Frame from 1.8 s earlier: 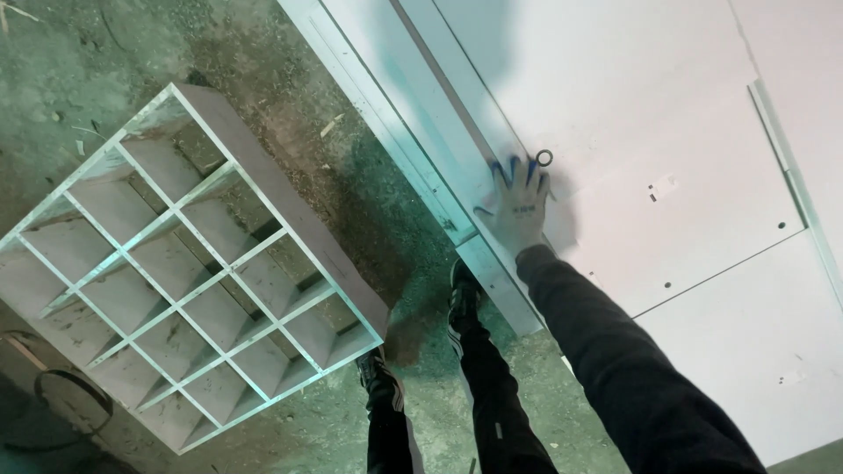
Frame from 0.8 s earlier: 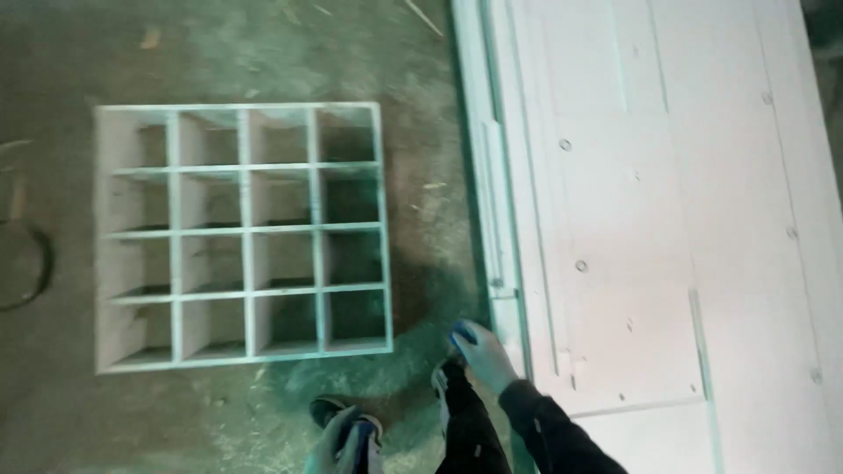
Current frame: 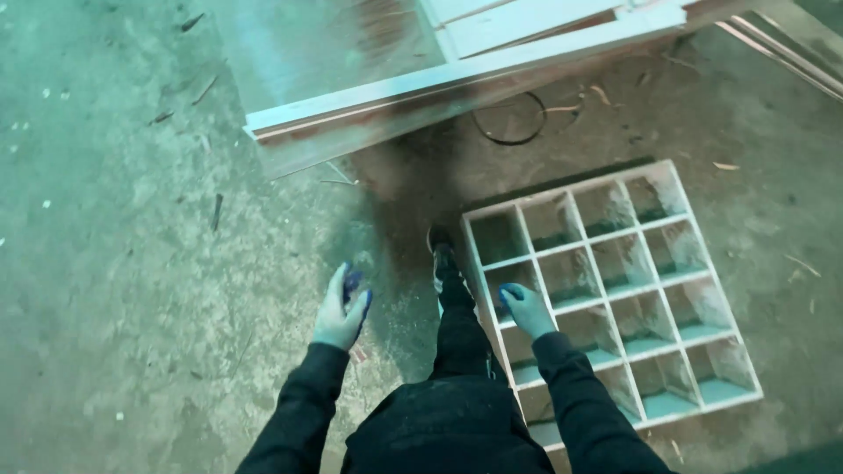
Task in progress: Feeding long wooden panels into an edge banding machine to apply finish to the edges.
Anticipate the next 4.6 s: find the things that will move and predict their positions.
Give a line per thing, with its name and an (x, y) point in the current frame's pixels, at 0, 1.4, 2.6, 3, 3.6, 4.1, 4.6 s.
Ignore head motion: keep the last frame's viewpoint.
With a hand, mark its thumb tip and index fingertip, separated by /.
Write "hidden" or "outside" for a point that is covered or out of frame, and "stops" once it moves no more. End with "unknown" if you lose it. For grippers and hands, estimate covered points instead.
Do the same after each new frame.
long narrow white panel: (461, 74) (423, 76) outside outside outside outside outside
left hand: (367, 292)/(346, 264) (373, 165)/(371, 139) outside outside outside outside outside
right hand: (503, 292)/(501, 286) (497, 52)/(486, 61) outside outside outside outside outside

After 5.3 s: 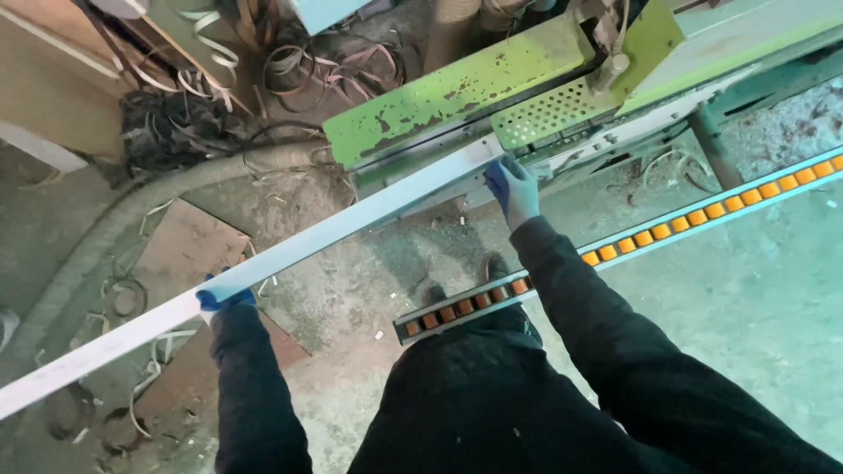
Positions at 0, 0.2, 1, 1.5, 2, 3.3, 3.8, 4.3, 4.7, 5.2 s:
long narrow white panel: (257, 270) (270, 240) (346, 186) (342, 189) (351, 185) (411, 155) (454, 138) (452, 134) (459, 128) (459, 128)
left hand: (185, 286)/(194, 272) (205, 267)/(216, 253) (222, 224)/(242, 248) (228, 222)/(223, 251) (229, 222)/(237, 247) (290, 226)/(270, 219) (352, 195)/(336, 193) (380, 243)/(369, 233) (441, 278)/(431, 262) (549, 292)/(542, 252)
right hand: (492, 161)/(499, 153) (440, 190)/(472, 152) (465, 152)/(502, 126) (424, 161)/(478, 131) (442, 166)/(479, 127) (435, 164)/(484, 139) (369, 219)/(403, 172) (410, 176)/(468, 141) (535, 240)/(560, 209) (671, 328)/(691, 311)

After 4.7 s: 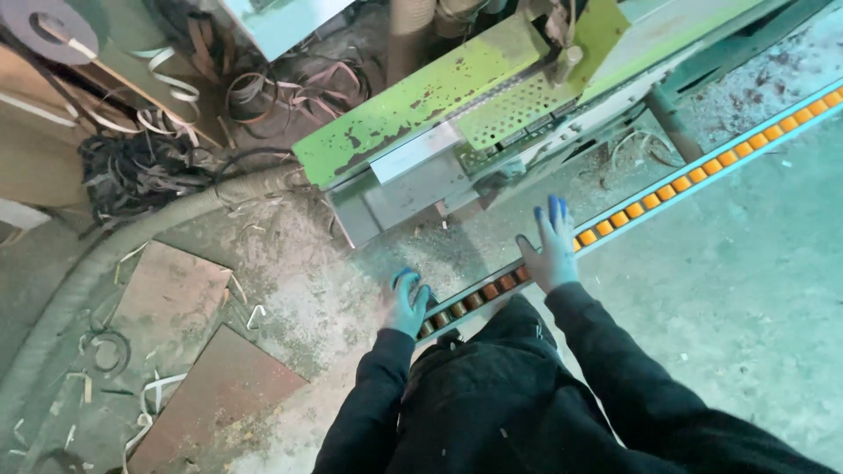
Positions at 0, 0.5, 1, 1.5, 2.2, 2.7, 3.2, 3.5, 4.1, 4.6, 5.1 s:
left hand: (429, 287)/(418, 273) (536, 286)/(524, 249) (628, 249)/(610, 202) (762, 154)/(783, 119) outside outside outside outside outside outside outside
right hand: (515, 238)/(535, 205) (655, 305)/(671, 287) (833, 306)/(834, 293) outside outside outside outside outside outside outside outside

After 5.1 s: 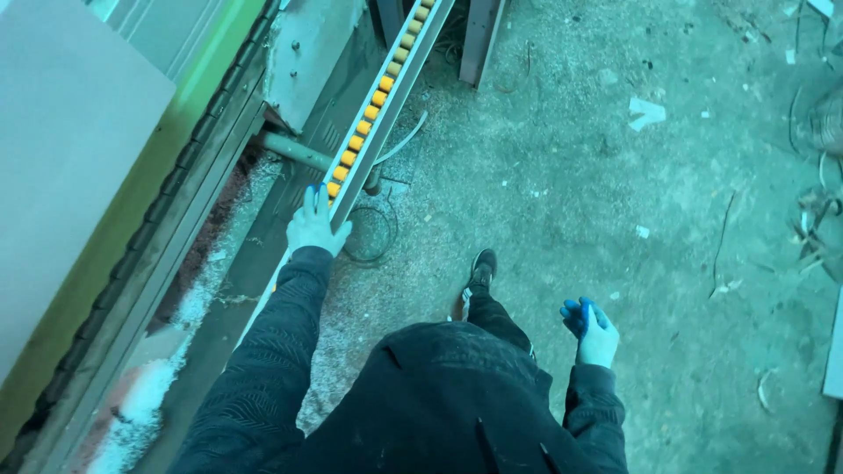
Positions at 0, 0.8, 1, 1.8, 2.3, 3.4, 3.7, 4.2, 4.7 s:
left hand: (349, 225)/(321, 188) (320, 171)/(313, 193) (314, 169)/(311, 190) (363, 76)/(367, 98) (364, 86)/(369, 102) (365, 84)/(368, 95) (365, 85)/(368, 99) (363, 80)/(365, 94) (361, 77)/(367, 92)
right hand: (585, 303)/(579, 296) outside/(601, 5) outside outside outside outside outside stops

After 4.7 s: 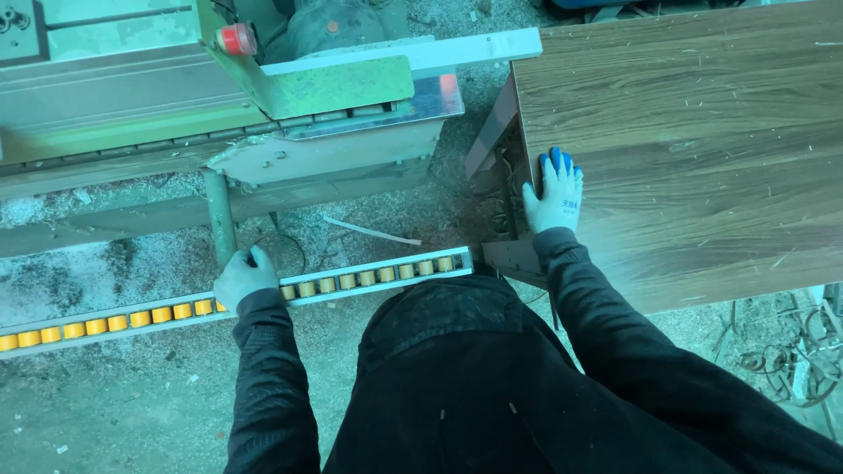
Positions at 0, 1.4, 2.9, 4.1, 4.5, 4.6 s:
long narrow white panel: (408, 57) (408, 57) (630, 166) outside outside outside
left hand: (254, 248)/(255, 258) (277, 247)/(271, 264) (408, 311)/(394, 293) outside outside outside
right hand: (524, 183)/(543, 155) (520, 159)/(537, 133) (617, 178)/(634, 146) outside outside outside

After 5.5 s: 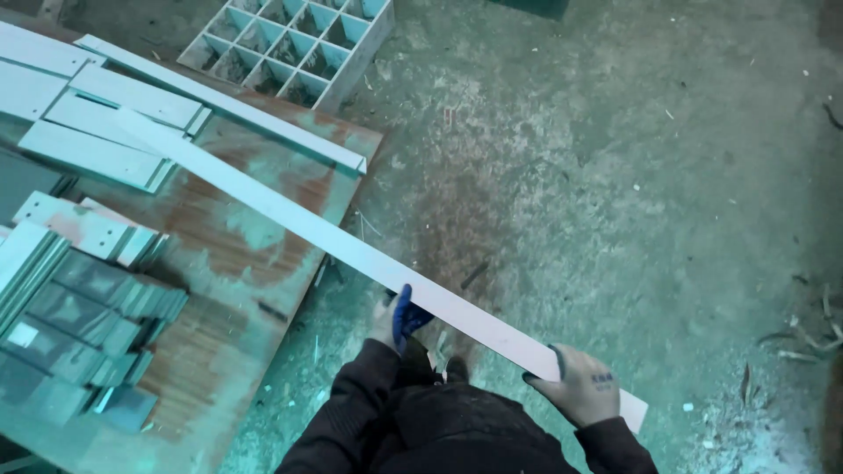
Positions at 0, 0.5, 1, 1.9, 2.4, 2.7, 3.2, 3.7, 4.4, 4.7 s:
long narrow white panel: (369, 261) (384, 66) outside outside outside outside outside outside outside hidden
left hand: (407, 285)/(405, 284) (413, 89)/(411, 99) outside outside outside outside outside outside outside unknown
right hand: (528, 381)/(549, 352) (514, 125)/(528, 109) outside outside outside outside outside outside outside outside

